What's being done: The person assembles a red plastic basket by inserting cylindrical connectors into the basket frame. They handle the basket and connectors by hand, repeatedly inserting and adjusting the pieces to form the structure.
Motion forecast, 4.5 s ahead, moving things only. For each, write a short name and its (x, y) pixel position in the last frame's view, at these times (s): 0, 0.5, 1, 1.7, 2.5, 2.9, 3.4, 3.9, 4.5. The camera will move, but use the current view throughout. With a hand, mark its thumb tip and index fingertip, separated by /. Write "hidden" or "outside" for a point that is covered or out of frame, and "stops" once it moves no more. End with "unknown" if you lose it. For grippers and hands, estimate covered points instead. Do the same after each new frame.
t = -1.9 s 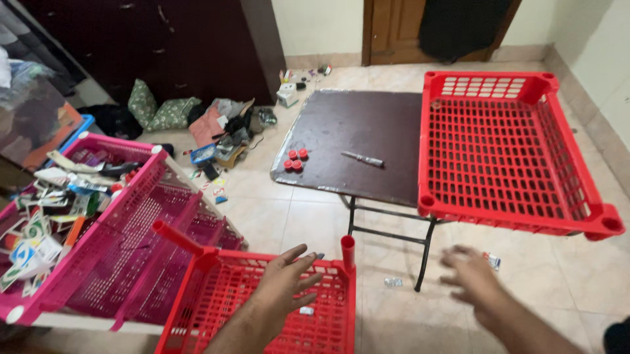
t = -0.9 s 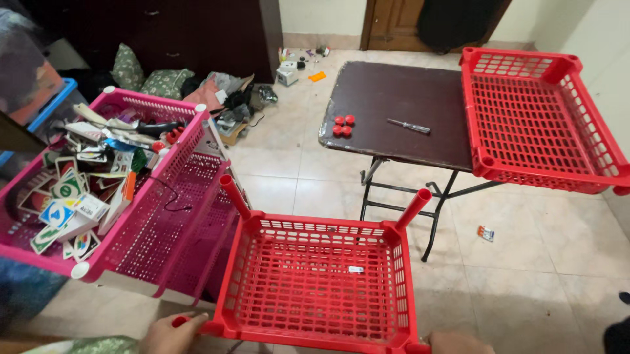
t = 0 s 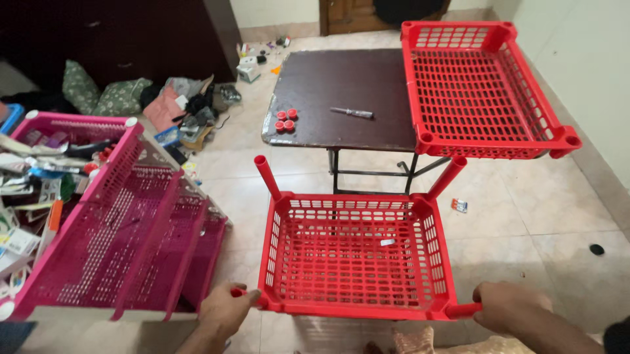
red plastic tiered basket rack: (354, 256) (355, 256) (366, 249) (366, 249) (366, 249) (366, 249) (366, 249) (366, 249) (356, 267)
red plastic connector tube: (471, 310) (448, 268) (444, 232) (462, 158) (482, 139) (452, 80) stops
red plastic connector tube: (246, 296) (256, 292) (269, 288) (269, 288) (269, 288) (269, 288) (260, 309) (251, 331) (240, 331)
left hand: (257, 294)/(240, 289) (258, 283)/(242, 269) (351, 236)/(330, 229) (431, 160)/(419, 168) (326, 211)/(320, 216) (285, 232)/(263, 224) (260, 279)/(252, 283) (239, 296)/(270, 304) (246, 340)/(252, 337)
right hand: (480, 319)/(478, 304) (470, 281)/(474, 274) (484, 251)/(463, 248) (546, 168)/(536, 169) (534, 120)/(533, 126) (506, 153)/(508, 147) (384, 274)/(382, 267) (267, 318)/(292, 326) (268, 335)/(280, 353)

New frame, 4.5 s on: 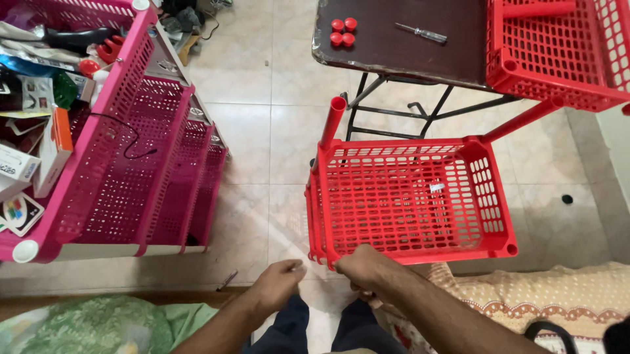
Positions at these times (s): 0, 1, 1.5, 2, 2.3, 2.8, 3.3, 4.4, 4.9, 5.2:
red plastic tiered basket rack: (408, 202) (409, 199) (390, 189) (397, 190) (419, 193) (439, 201) (446, 194) (458, 190) (448, 191) (417, 190)
red plastic connector tube: (340, 265) (351, 252) (358, 242) (442, 250) (505, 257) (554, 278) (543, 270) (549, 234) (559, 224) (564, 211)
left hand: (304, 267)/(300, 262) (303, 291)/(297, 260) (304, 292)/(290, 245) (351, 259)/(344, 211) (392, 263)/(372, 206) (468, 284)/(409, 215) (468, 279)/(432, 214) (471, 250)/(449, 186) (425, 251)/(412, 191) (357, 228)/(350, 204)
right hand: (336, 264)/(352, 282) (348, 278)/(360, 270) (371, 242)/(381, 256) (448, 245)/(439, 261) (508, 255)/(487, 264) (555, 302)/(536, 288) (538, 290)/(542, 286) (581, 250)/(576, 240) (568, 258)/(574, 242) (562, 250)/(555, 250)

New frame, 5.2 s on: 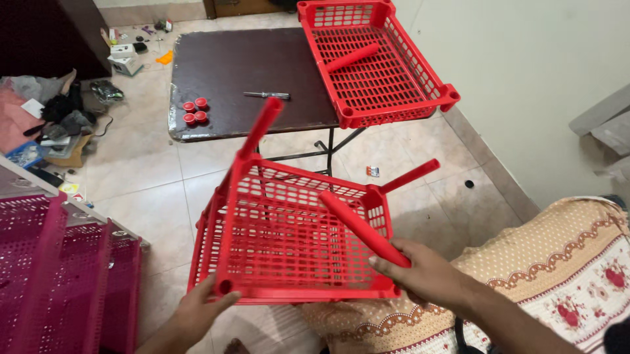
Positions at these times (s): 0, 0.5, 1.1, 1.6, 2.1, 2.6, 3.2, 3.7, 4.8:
red plastic tiered basket rack: (293, 236) (223, 258) (238, 230) (238, 230) (238, 230) (242, 247) (252, 246) (248, 249) (238, 246)
red plastic connector tube: (364, 229) (345, 211) (382, 126) (389, 91) (366, 81) stops
red plastic connector tube: (409, 176) (409, 176) (409, 176) (409, 176) (409, 176) (312, 158) (340, 169) (348, 159) (376, 101)
left hand: (236, 294)/(231, 271) (153, 319)/(121, 313) (239, 251)/(215, 240) (266, 237)/(252, 236) (268, 250)/(252, 246) (334, 265)/(332, 254) (290, 287)/(276, 281) (290, 270)/(278, 267) (247, 269)/(250, 270)
right hand: (373, 263)/(382, 262) (342, 248)/(345, 232) (381, 144)/(372, 144) (386, 97)/(385, 106) (345, 105)/(342, 104) (321, 150)/(314, 137) (343, 149)/(356, 149) (372, 131)/(376, 144) (377, 101)/(371, 110)

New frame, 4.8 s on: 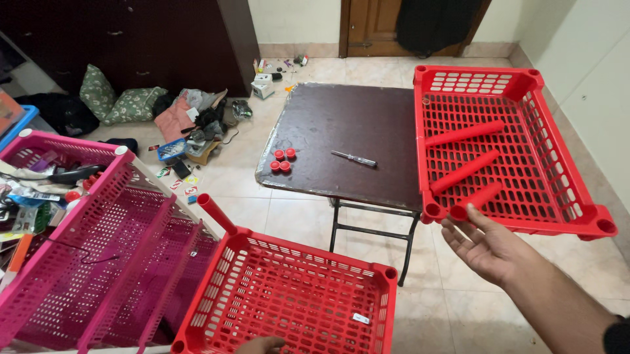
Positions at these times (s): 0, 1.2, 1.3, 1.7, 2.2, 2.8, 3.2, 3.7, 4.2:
red plastic tiered basket rack: (290, 300) (291, 319) (288, 316) (272, 304) (270, 297) (273, 302) (279, 306) (334, 319) (370, 323)
red plastic connector tube: (476, 200) (458, 171) stops
red plastic connector tube: (218, 214) (218, 214) (218, 214) (189, 221) (188, 218) (189, 226) (194, 224) (263, 216) (356, 224)
left hand: (282, 339)/(287, 339) (193, 275)/(197, 270) (184, 270)/(188, 267) (161, 267)/(168, 265) (156, 273)/(167, 273) (157, 282)/(166, 283) (164, 288)/(172, 288) (247, 314)/(244, 301) (317, 317)/(311, 311)
right hand: (473, 207)/(463, 213) (260, 247)/(267, 246) (237, 237)/(248, 233) (192, 215)/(214, 199) (189, 212)/(219, 212) (200, 222)/(217, 216) (211, 219)/(231, 213) (287, 211)/(310, 208) (380, 225)/(400, 226)

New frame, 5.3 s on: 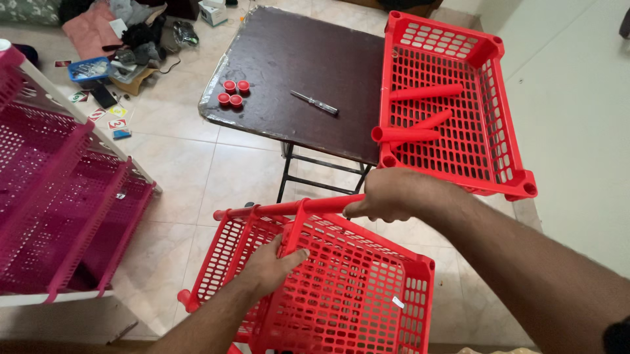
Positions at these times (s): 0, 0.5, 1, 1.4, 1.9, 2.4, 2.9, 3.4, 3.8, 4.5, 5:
red plastic tiered basket rack: (320, 280) (314, 281) (319, 275) (327, 273) (332, 265) (331, 260) (335, 260) (320, 256) (265, 266) (139, 296) outside
red plastic connector tube: (406, 135) (406, 135) (406, 135) (406, 135) (406, 135) (411, 133) (423, 135) stops
red plastic connector tube: (345, 205) (343, 202) (401, 156) (445, 174) (431, 150) stops
left hand: (305, 253)/(295, 241) (284, 251)/(277, 240) (284, 260)/(276, 238) (285, 261)/(280, 238) (291, 258)/(284, 237) (288, 256)/(282, 233) (294, 249)/(285, 231) (298, 232)/(285, 217) (280, 227)/(252, 214) outside/(182, 291) outside
right hand: (348, 218)/(381, 217) (369, 217)/(385, 199) (417, 183)/(414, 199) (445, 172)/(419, 178) (424, 152)/(415, 157) (363, 172)/(366, 133) (385, 175)/(412, 141) (305, 291)/(324, 248) (228, 312)/(273, 255) (240, 250)/(255, 212) (276, 229)/(292, 223)

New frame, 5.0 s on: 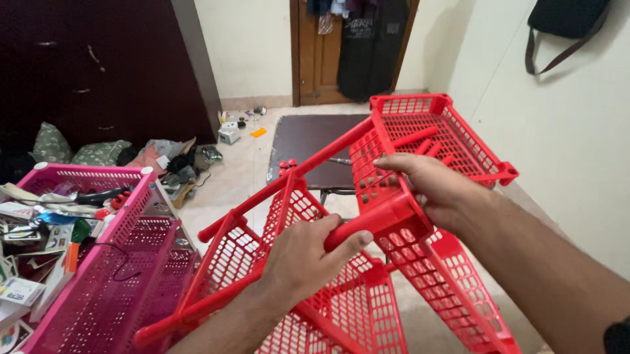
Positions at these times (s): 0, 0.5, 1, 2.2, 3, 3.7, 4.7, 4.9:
red plastic tiered basket rack: (330, 261) (344, 276) (352, 279) (371, 270) (379, 272) (372, 272) (375, 280) (375, 280)
left hand: (368, 237)/(339, 246) (399, 249)/(358, 247) (406, 229)/(373, 231) (406, 241)/(376, 256) (388, 270)/(367, 277) (396, 305)/(369, 290) (413, 271)/(391, 272) (413, 288)/(385, 286)
right hand: (379, 160)/(381, 168) (384, 200)/(400, 204) (393, 177)/(382, 198) (396, 188)/(397, 214) (376, 221)/(380, 239) (382, 238)/(387, 254) (406, 208)/(404, 218) (413, 201)/(406, 218)

